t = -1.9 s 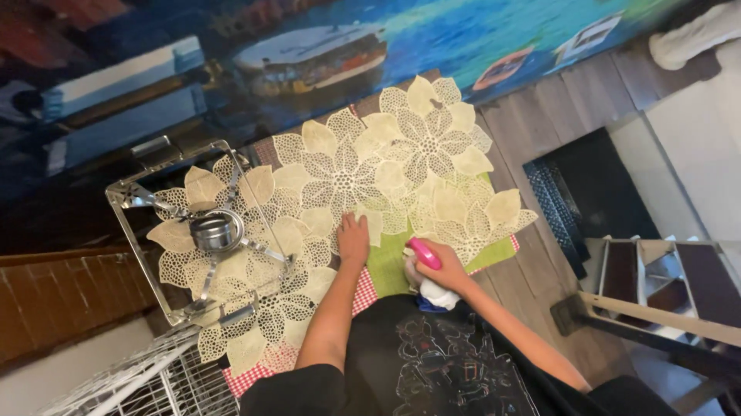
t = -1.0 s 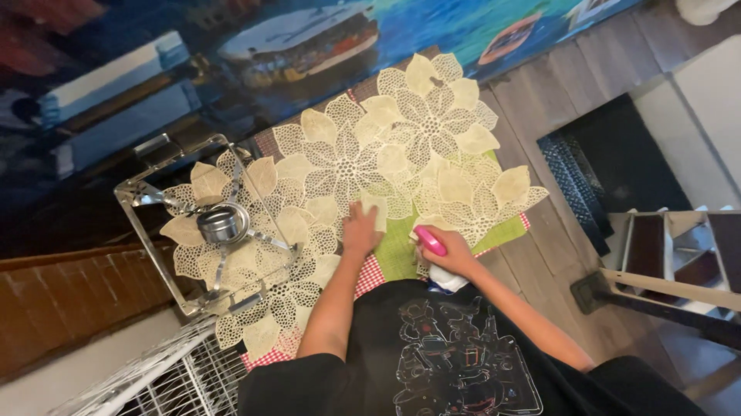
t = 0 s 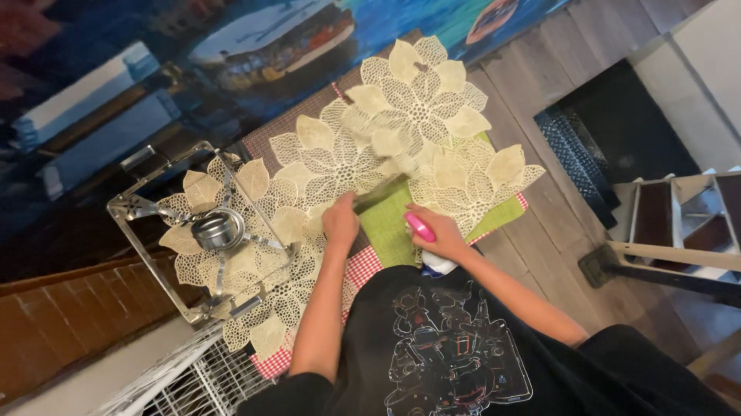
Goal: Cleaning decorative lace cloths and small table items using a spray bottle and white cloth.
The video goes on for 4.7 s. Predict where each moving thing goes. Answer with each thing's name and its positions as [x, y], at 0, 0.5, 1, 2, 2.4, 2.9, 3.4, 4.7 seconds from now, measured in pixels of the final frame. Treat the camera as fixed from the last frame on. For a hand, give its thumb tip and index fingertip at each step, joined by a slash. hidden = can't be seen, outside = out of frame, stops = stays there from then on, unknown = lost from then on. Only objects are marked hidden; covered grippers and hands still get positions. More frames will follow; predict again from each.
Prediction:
white spray bottle with pink trigger: [420, 231] [413, 238] [433, 233] [435, 234] [412, 233] [319, 230] [317, 262] [319, 264]
white cloth with blue and orange patches: [439, 263] [432, 262] [445, 263] [456, 267] [438, 265] [348, 257] [351, 279] [413, 185]
cream flower-shaped lace placemat: [342, 165] [366, 152] [407, 176] [371, 142] [380, 187] [376, 187] [379, 199] [400, 191]
left hand: [351, 209]/[355, 194] [330, 212]/[330, 200] [379, 199]/[388, 190] [327, 188]/[327, 195] [378, 231]/[376, 226] [367, 242]/[356, 233] [374, 250]/[365, 231] [376, 215]/[378, 214]
right hand: [412, 237]/[407, 213] [408, 246]/[394, 221] [425, 237]/[419, 216] [429, 239]/[432, 224] [405, 242]/[395, 218] [311, 241]/[301, 215] [325, 276]/[301, 250] [459, 164]/[457, 145]

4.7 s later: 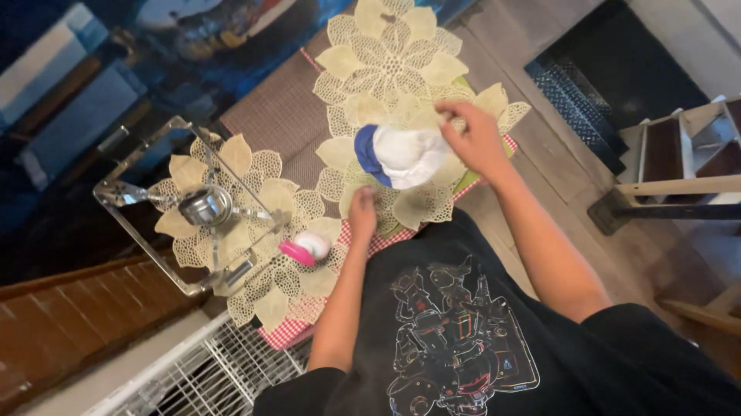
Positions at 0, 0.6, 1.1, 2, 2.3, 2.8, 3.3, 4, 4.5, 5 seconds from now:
white cloth with blue and orange patches: [402, 156] [383, 170] [373, 191] [416, 201] [420, 188] [412, 135] [372, 139] [380, 110] [352, 111] [335, 148]
cream flower-shaped lace placemat: [391, 164] [390, 177] [387, 180] [384, 180] [388, 167] [385, 137] stops
left hand: [371, 192]/[373, 191] [390, 216]/[389, 184] [374, 214]/[376, 204] [404, 240]/[402, 217] [404, 242]/[388, 199] [375, 172]/[358, 153] [378, 187]/[362, 175] [385, 185]/[371, 165] [382, 183]/[367, 165] [382, 191]/[365, 176]
right hand: [443, 126]/[439, 106] [408, 229]/[394, 214] [421, 239]/[413, 224] [422, 219]/[409, 193] [412, 211]/[399, 181] [405, 149]/[405, 116] [374, 154]/[358, 139] [380, 121]/[376, 92] [359, 121]/[347, 99] [346, 163]/[327, 139]

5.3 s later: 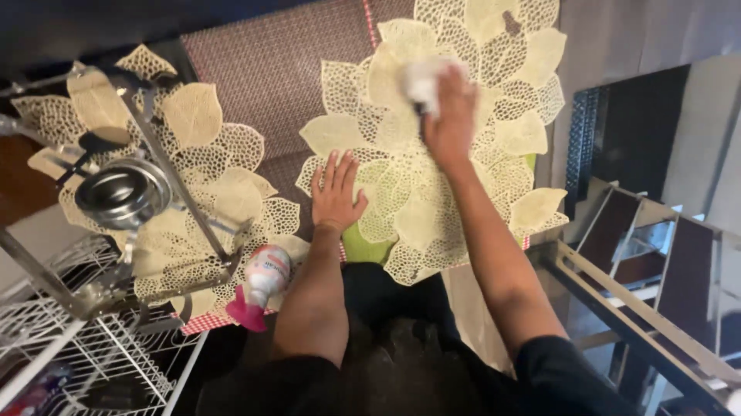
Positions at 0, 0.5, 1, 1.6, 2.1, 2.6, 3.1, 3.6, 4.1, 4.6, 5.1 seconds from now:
white cloth with blue and orange patches: [434, 87] [395, 148] [354, 144] [422, 200] [457, 209] [395, 210] [379, 189] [368, 151] [459, 180] [423, 213] [454, 221]
cream flower-shaped lace placemat: [399, 144] [399, 144] [399, 144] [399, 144] [399, 144] [411, 149] [416, 142] stops
left hand: [360, 194]/[353, 162] [361, 192]/[351, 162] [361, 194]/[349, 166] [366, 188]/[357, 155] [365, 186]/[361, 153] [359, 185]/[361, 175] [340, 180]/[331, 169] [360, 208]/[338, 168] [352, 191]/[349, 161] [363, 191]/[358, 157] [380, 213]/[372, 171]
right hand: [428, 105]/[442, 71] [402, 168]/[398, 130] [353, 175]/[357, 135] [418, 223]/[423, 191] [463, 215]/[467, 202] [415, 222]/[425, 200] [367, 223]/[358, 195] [369, 191]/[351, 165] [453, 189]/[465, 167] [414, 219]/[418, 206] [451, 226]/[458, 216]

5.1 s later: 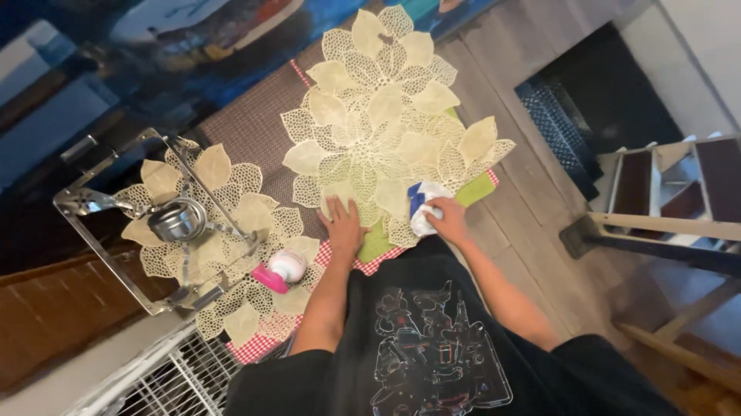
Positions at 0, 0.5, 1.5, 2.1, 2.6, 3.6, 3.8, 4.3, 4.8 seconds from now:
white cloth with blue and orange patches: [427, 208] [433, 188] [502, 228] [397, 241] [436, 231] [427, 244] [423, 246] [426, 239] [437, 230]
cream flower-shaped lace placemat: [361, 154] [359, 148] [406, 209] [376, 181] [451, 183] [433, 188] [426, 187] stops
left hand: [369, 229]/[347, 197] [346, 206]/[349, 197] [377, 224]/[395, 202] [402, 232]/[415, 208] [416, 232]/[425, 214] [387, 214]/[366, 187] [404, 241]/[393, 212] stops
right hand: [426, 213]/[429, 203] [439, 195]/[442, 190] [460, 191]/[470, 174] [408, 233]/[406, 211] [445, 223]/[443, 218] [423, 247]/[429, 240] [417, 247]/[424, 242] [426, 233]/[437, 227] [437, 229]/[445, 224]

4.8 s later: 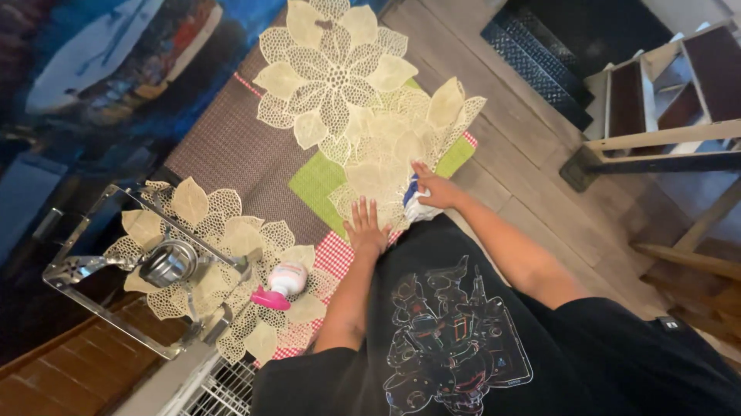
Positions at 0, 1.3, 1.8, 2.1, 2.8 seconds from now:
white cloth with blue and orange patches: [419, 200] [418, 209] [418, 159] [441, 165] [390, 228]
cream flower-shaped lace placemat: [391, 162] [384, 176] [367, 181] [386, 176] [396, 164]
left hand: [390, 224]/[371, 199] [393, 229]/[380, 196] [390, 210]/[391, 183] [408, 213]/[412, 187] [349, 274]/[339, 261]
right hand: [419, 199]/[425, 192] [418, 200]/[421, 191] [426, 143]/[429, 142] [447, 146]/[445, 147] [386, 211]/[388, 210]

